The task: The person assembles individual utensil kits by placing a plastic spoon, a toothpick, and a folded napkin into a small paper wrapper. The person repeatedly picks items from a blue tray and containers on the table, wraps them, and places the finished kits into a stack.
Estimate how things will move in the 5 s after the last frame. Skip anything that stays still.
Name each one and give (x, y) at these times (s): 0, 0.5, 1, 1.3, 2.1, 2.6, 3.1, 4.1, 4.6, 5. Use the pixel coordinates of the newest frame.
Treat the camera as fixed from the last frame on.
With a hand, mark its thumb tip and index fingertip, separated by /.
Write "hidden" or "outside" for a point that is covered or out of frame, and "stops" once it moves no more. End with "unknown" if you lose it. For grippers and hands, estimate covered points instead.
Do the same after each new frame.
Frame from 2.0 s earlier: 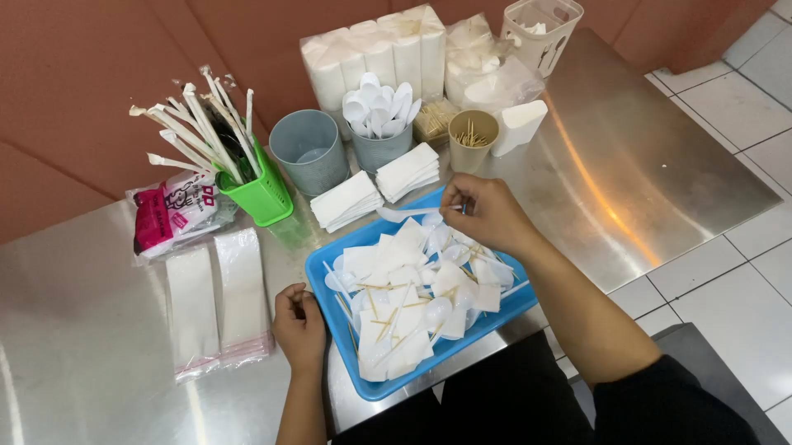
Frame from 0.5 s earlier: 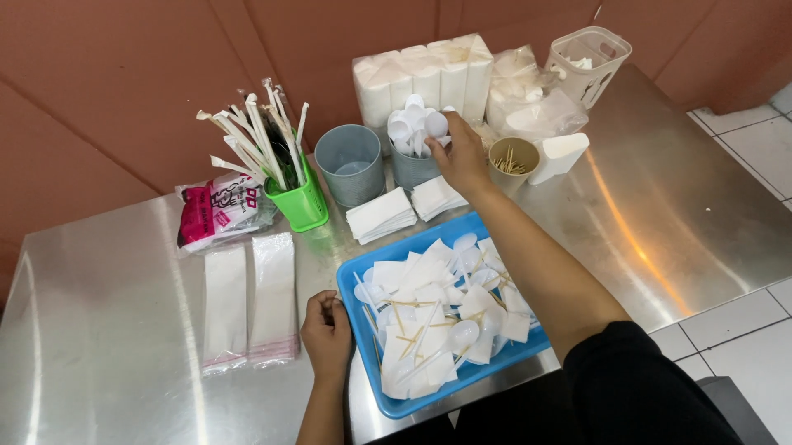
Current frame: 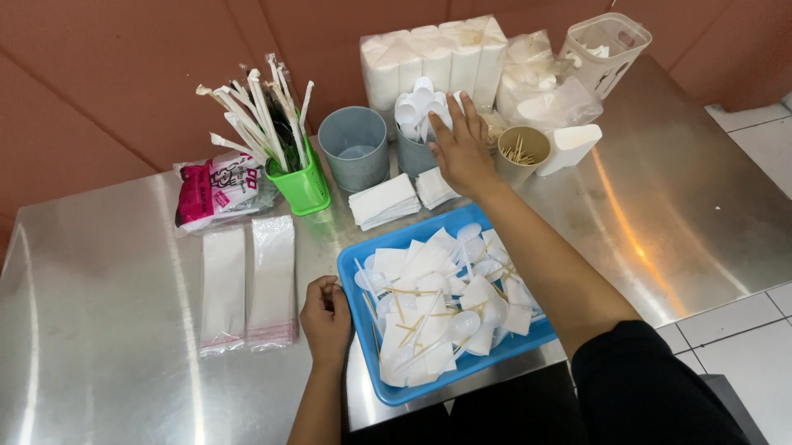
wooden toothpick: hidden (397, 291) (396, 292) (412, 262) (461, 164) (538, 140) hidden hidden hidden hidden
white plastic spoon: (467, 240) (467, 240) (467, 240) (467, 240) (467, 240) (467, 240) (469, 240) (461, 124) (495, 97) (457, 121)
right hand: (432, 141)/(431, 116) (410, 292)/(408, 283) (414, 296)/(414, 292) (392, 287)/(393, 284) (454, 179)/(458, 155) (533, 146)/(553, 119) (473, 258)/(476, 243) (493, 141)/(479, 142) (476, 127)/(466, 130) (485, 119)/(454, 139)

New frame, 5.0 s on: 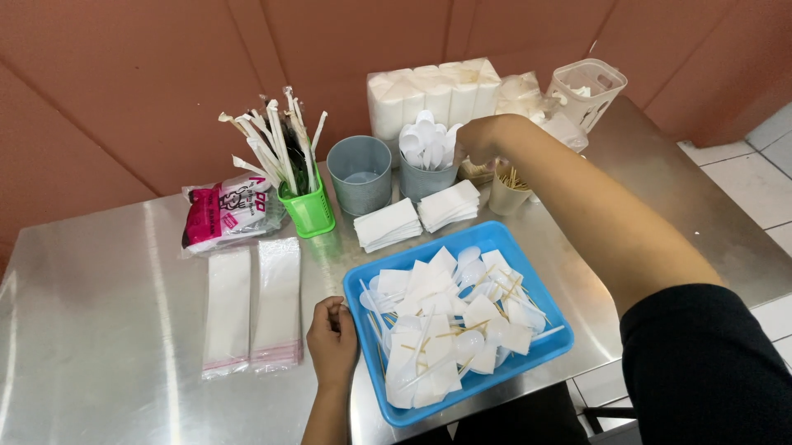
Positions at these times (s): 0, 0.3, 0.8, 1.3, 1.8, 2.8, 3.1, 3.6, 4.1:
folded white napkin: hidden hidden hidden (439, 271) (439, 271) (453, 279) (497, 278) (512, 290) (473, 284)
folded white napkin: hidden hidden hidden (426, 281) (426, 281) (426, 281) (426, 281) (442, 269) (460, 255)
left hand: (340, 310)/(344, 302) (340, 311)/(344, 301) (338, 310)/(342, 301) (339, 312)/(341, 301) (340, 308)/(342, 301) (348, 302)/(346, 291) (439, 285)/(431, 272) (447, 270)/(427, 265) (456, 260)/(465, 251)
right hand: (486, 149)/(456, 167) (472, 154)/(473, 154) (464, 154)/(461, 143) (451, 145)/(445, 154) (466, 271)/(458, 270) (465, 273)/(466, 266) (521, 255)/(523, 254) (529, 261)/(528, 260) (484, 255)/(488, 251)

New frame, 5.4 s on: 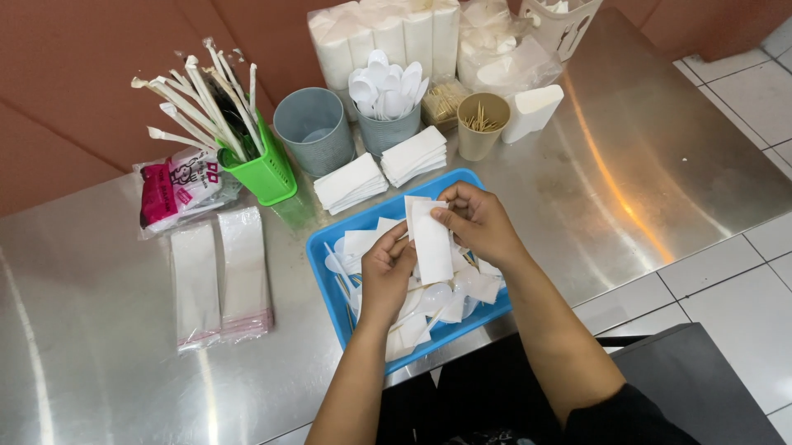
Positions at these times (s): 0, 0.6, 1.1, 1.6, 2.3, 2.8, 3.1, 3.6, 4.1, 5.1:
folded white napkin: (433, 242) (429, 235) (347, 258) (301, 287) (327, 265) (349, 265) (351, 268) (377, 264) (409, 147) (411, 151)
folded white napkin: (422, 235) (424, 235) (345, 259) (296, 290) (316, 271) (341, 270) (340, 274) (372, 267) (409, 144) hidden
folded white napkin: hidden hidden (393, 245) (381, 248) (375, 257) (358, 279) (358, 274) (376, 265) (409, 145) (411, 150)
left hand: (417, 243)/(411, 218) (413, 246)/(413, 222) (345, 262)/(350, 252) (298, 292)/(302, 279) (304, 261)/(328, 249) (331, 268)/(351, 253) (340, 265)/(357, 250) (377, 267)/(379, 255) (389, 150)/(390, 142) (367, 228)/(367, 216)
right hand: (435, 214)/(437, 209) (425, 203)/(435, 202) (393, 207)/(394, 207) (383, 236)/(379, 223) (379, 223)/(374, 224) (341, 248)/(340, 249) (342, 233)/(344, 235) (378, 236)/(364, 209) (431, 141)/(426, 132) (414, 233)/(403, 222)

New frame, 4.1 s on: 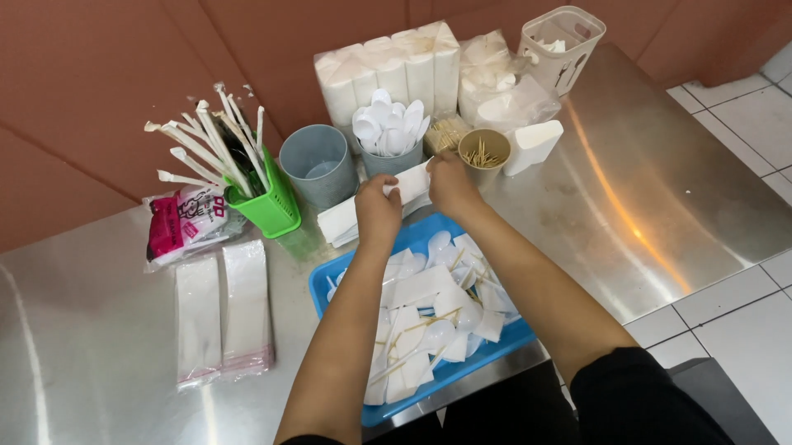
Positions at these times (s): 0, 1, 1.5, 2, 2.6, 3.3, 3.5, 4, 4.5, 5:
white plastic spoon: hidden (400, 271) (409, 268) (367, 108) (366, 130) hidden hidden hidden hidden hidden
white plastic spoon: hidden hidden hidden (428, 254) (428, 254) (432, 251) (433, 243) (426, 126) (376, 116) (383, 121)
left hand: (392, 188)/(394, 181) (370, 267)/(370, 256) (384, 291)/(384, 284) (284, 333)/(285, 323) (297, 332)/(299, 322) (302, 331)/(304, 320) (303, 331)/(303, 321) (300, 331)/(303, 321) (301, 332)/(300, 321) (326, 321)/(351, 320)
right hand: (434, 178)/(429, 169) (417, 271)/(406, 259) (414, 271)/(409, 270) (380, 99)/(373, 91) (369, 127)/(364, 118) (425, 260)/(440, 239) (435, 244)/(430, 227) (443, 125)/(455, 88) (391, 110)/(378, 86) (391, 124)/(389, 112)

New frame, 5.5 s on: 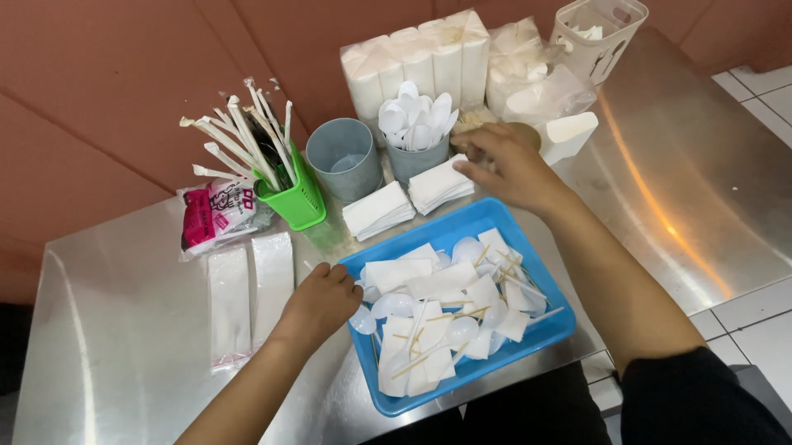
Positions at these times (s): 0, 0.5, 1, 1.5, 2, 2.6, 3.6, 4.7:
white plastic spoon: (366, 293) (340, 171) (381, 108) (401, 87) hidden hidden hidden hidden
wooden toothpick: hidden hidden hidden hidden hidden (513, 269) (526, 148) hidden
left hand: (328, 299)/(342, 301) (365, 175)/(371, 170) (397, 113)/(401, 113) (412, 88)/(402, 66) (421, 108)/(402, 79) (517, 269)/(513, 257) (504, 136)/(510, 147) (509, 275)/(516, 271)
right hand: (460, 164)/(454, 142) (571, 243)/(571, 233) (575, 240)/(573, 233) (573, 240)/(570, 236) (573, 241)/(571, 236) (577, 236)/(573, 234) (580, 235)/(574, 235) (584, 238)/(576, 241)

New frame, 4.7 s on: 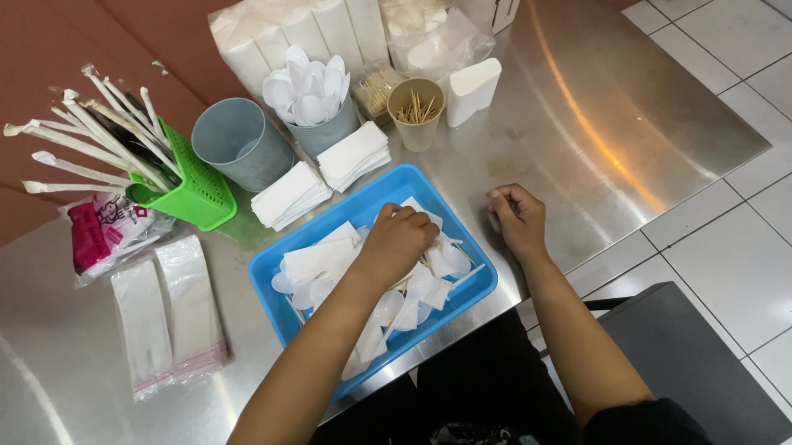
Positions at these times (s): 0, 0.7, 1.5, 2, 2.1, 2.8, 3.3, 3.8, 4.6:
white plastic spoon: hidden (292, 297) (238, 216) (229, 80) (231, 63) (267, 80) hidden hidden hidden
white plastic spoon: hidden (383, 234) (374, 224) (315, 63) (302, 49) (296, 75) (293, 102) hidden hidden
left hand: (425, 242)/(431, 237) (242, 335)/(303, 279) (249, 246)/(152, 215) (240, 92)/(168, 50) (237, 77)/(186, 37) (268, 98)/(219, 34) (274, 94)/(269, 66) (265, 140)/(242, 93) (355, 342)/(354, 327)
right hand: (497, 192)/(490, 196) (458, 205)/(454, 198) (387, 211)/(383, 203) (338, 43)/(339, 51) (316, 21)/(325, 37) (308, 75)/(299, 67) (296, 86)/(284, 84) (344, 108)/(329, 87) (418, 292)/(417, 275)

